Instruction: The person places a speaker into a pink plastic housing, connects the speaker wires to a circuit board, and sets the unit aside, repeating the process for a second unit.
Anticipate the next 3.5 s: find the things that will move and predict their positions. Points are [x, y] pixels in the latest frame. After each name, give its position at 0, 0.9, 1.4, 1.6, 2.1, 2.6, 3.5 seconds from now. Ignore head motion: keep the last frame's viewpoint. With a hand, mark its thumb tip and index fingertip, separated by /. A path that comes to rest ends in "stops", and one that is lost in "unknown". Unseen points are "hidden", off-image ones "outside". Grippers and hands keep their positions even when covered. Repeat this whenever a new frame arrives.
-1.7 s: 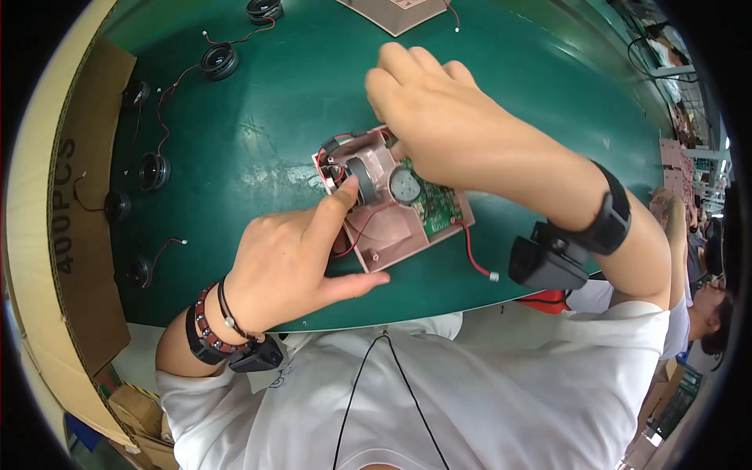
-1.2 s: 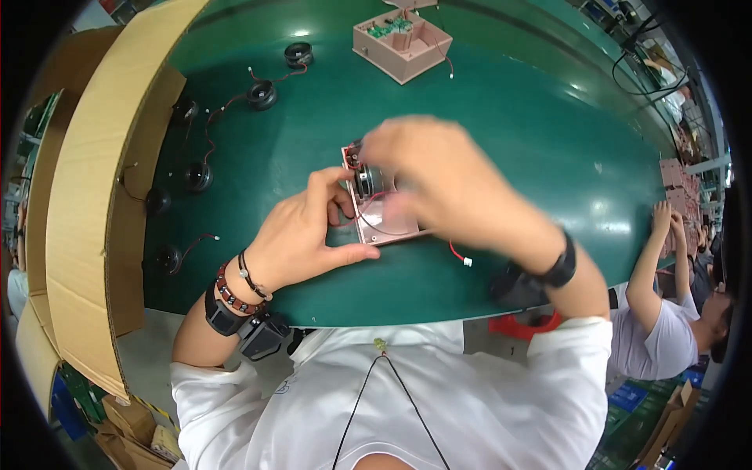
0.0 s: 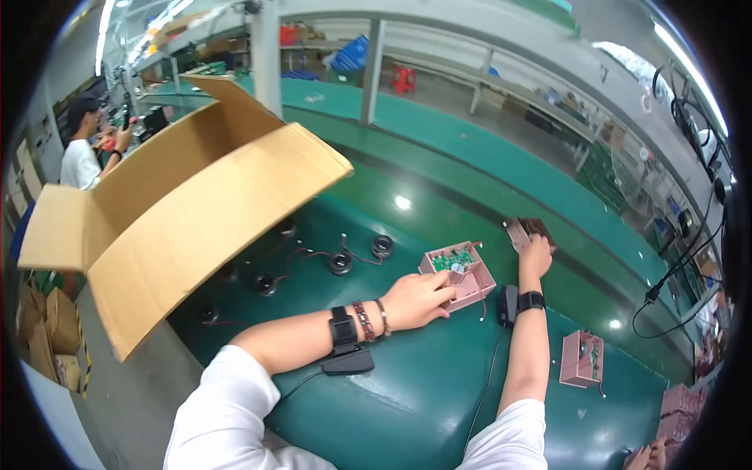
pink plastic housing with circuit board: [458, 275] [378, 390] [372, 393] [374, 402] [378, 406] [378, 406] [369, 423]
pink plastic housing with circuit board: [529, 234] [454, 281] stops
round black speaker with wires: [340, 263] [340, 263] [345, 255] [344, 265] [359, 403] [359, 412] [422, 353]
left hand: [443, 316]/[448, 298] [300, 276]/[297, 252] [343, 271]/[345, 248] [345, 275]/[351, 252] [353, 417]/[357, 417] [348, 426]/[354, 421] [338, 412]/[310, 403]
right hand: [522, 245]/[531, 236] [392, 428]/[394, 427] [371, 437]/[378, 432] [370, 446]/[379, 440] [348, 437]/[375, 387] [341, 439]/[345, 386] [396, 376]/[439, 332]

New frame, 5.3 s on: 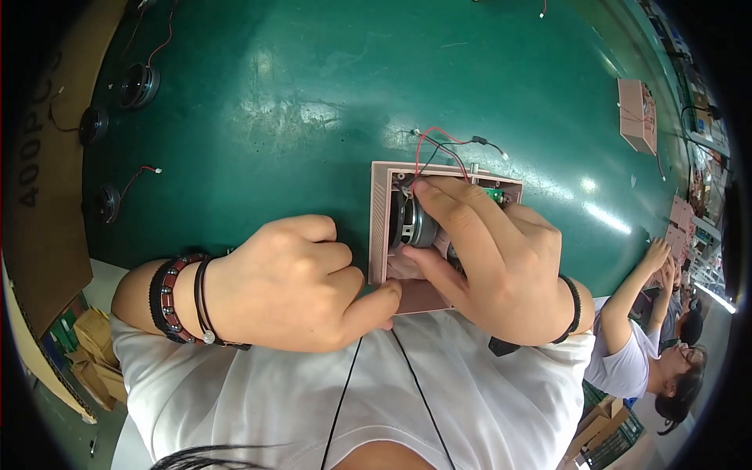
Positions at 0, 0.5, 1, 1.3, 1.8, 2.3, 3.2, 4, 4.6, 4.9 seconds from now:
round black speaker with wires: [411, 221] [411, 228] [411, 219] [404, 203] [414, 211] stops
right hand: [422, 252]/[429, 192] [422, 256]/[426, 198] [419, 249]/[425, 197] [508, 159]/[515, 135] [513, 173]/[508, 176] [481, 223]/[490, 211] [462, 209]/[474, 201] [465, 192]/[486, 185] [461, 182]/[476, 170] [459, 182]/[470, 176]

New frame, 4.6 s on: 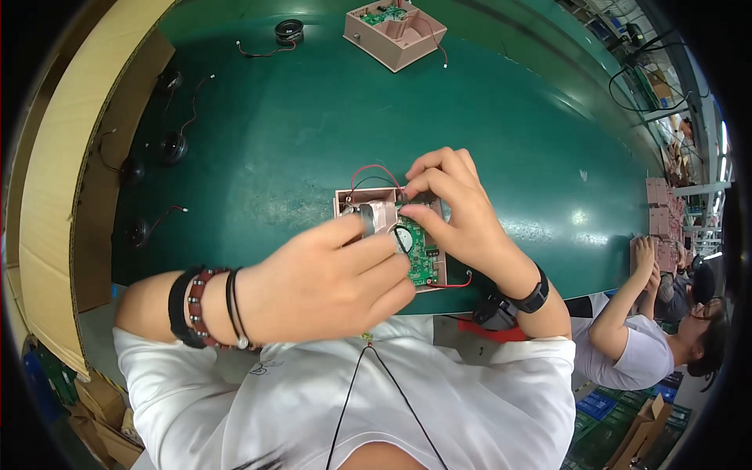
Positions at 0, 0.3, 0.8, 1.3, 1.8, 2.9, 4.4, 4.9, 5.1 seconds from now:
pink plastic housing with circuit board: [392, 237] [392, 237] [392, 237] [392, 237] [392, 237] [553, 150] [595, 172] stops
pink plastic housing with circuit board: [395, 34] [395, 34] [395, 34] [395, 34] [395, 34] [395, 34] [339, 131] [365, 155] [378, 191]
round black speaker with wires: [289, 32] [289, 32] [289, 32] [289, 32] [289, 32] [289, 32] [357, 20] [376, 116] [380, 129]
left hand: [368, 284]/[372, 279] [351, 261]/[346, 247] [359, 219]/[363, 211] [365, 220]/[371, 210] [349, 212]/[354, 198] [314, 193]/[313, 170] [292, 164]/[291, 149] [331, 194]/[328, 153] [347, 215]/[341, 165]
right hand: [407, 210]/[413, 196] [403, 209]/[406, 199] [402, 215]/[402, 205] [402, 215]/[401, 204] [408, 209]/[404, 191] [522, 167]/[521, 132] [338, 36]/[341, 18] [370, 127]/[366, 82] [373, 159]/[367, 92]

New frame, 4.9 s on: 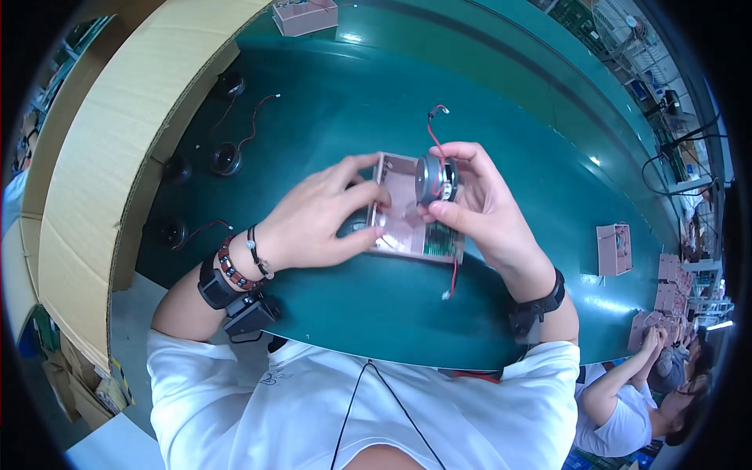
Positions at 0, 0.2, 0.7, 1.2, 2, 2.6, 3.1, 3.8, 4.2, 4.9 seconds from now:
pink plastic housing with circuit board: [416, 211] [422, 249] [423, 242] [423, 242] [423, 242] [422, 253] [419, 258] [417, 260] [414, 257] [447, 223]
pink plastic housing with circuit board: [305, 15] [305, 15] [305, 15] [305, 15] [305, 15] [305, 15] [305, 15] [305, 15] [305, 15] [550, 97]
round black speaker with wires: [436, 181] [439, 198] [384, 232] [383, 259] [385, 275] [409, 235] [407, 242] [402, 253] stops
left hand: [378, 240]/[381, 201] [389, 265]/[393, 217] [380, 257]/[398, 212] [366, 254]/[389, 238] [361, 229]/[358, 213] [372, 313]/[383, 294] [369, 317]/[382, 304] [366, 322]/[381, 310] [371, 321]/[386, 296] [370, 276]/[393, 258]
right hand: [431, 195]/[432, 144] [430, 228]/[435, 160] [394, 253]/[366, 244] [382, 282]/[379, 215] [398, 305]/[382, 243] [416, 262]/[421, 218] [410, 268]/[422, 230] [408, 280]/[416, 239] [408, 279]/[412, 239] [540, 113]/[552, 103]

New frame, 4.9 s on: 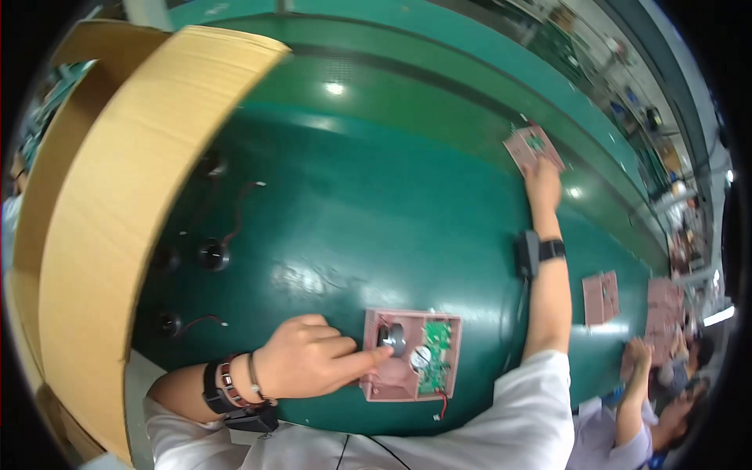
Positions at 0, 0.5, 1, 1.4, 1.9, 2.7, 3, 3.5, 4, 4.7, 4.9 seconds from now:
pink plastic housing with circuit board: [533, 152] [496, 179] [490, 216] [499, 211] stops
round black speaker with wires: [391, 340] [405, 330] [406, 304] [421, 313] stops
left hand: [363, 363]/[384, 348] [382, 351]/[400, 333] [380, 318]/[389, 303] [403, 277]/[393, 238] [464, 262]/[451, 246] [460, 239]/[456, 201] [462, 257]/[468, 219] [462, 256]/[469, 219] [473, 271]/[491, 226] [397, 282]/[407, 254] [420, 280]/[425, 262]
right hand: [523, 165]/[534, 154] [489, 205]/[499, 204] [483, 255]/[494, 235] [419, 273]/[408, 238] [469, 250]/[464, 235] [465, 275]/[471, 264] [460, 281]/[466, 274] [454, 282]/[460, 269] [454, 277]/[458, 270] [461, 268]/[465, 253] [458, 279]/[462, 267]

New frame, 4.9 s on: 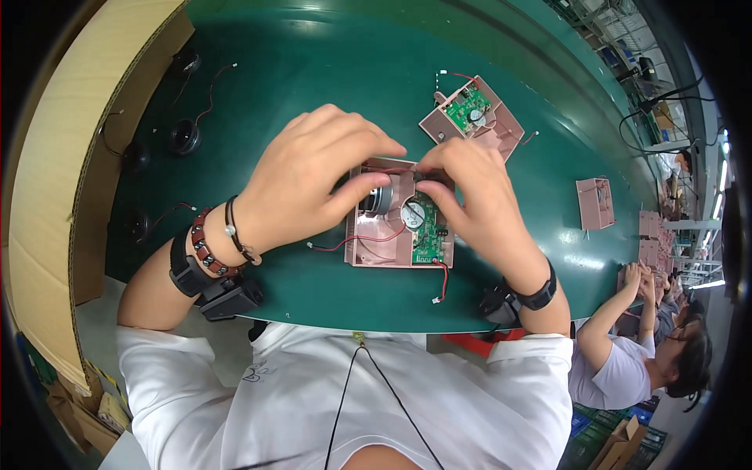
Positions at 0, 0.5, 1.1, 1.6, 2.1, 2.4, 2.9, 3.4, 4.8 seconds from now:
pink plastic housing with circuit board: [399, 214] [399, 214] [402, 209] [505, 242] [569, 175] stops
pink plastic housing with circuit board: [472, 123] [472, 123] [472, 123] [472, 123] [472, 123] [472, 123] [477, 118] [444, 161] [393, 256]
round black speaker with wires: [183, 137] [183, 137] [183, 137] [183, 137] [183, 137] [195, 136] [409, 138] [424, 225] hidden
left hand: [381, 175]/[387, 155] [390, 178]/[390, 175] [375, 149]/[384, 133] [338, 186]/[345, 171] [373, 291]/[366, 281] [358, 278]/[351, 272] [345, 285]/[346, 281] [366, 247]/[378, 196] [356, 278]/[351, 269]
right hand: [425, 186]/[429, 171] [421, 183]/[425, 178] [369, 282]/[349, 239] [490, 286]/[483, 261] [341, 170]/[319, 131] [202, 159]/[178, 133] [387, 166]/[382, 118] [405, 270]/[395, 182] outside

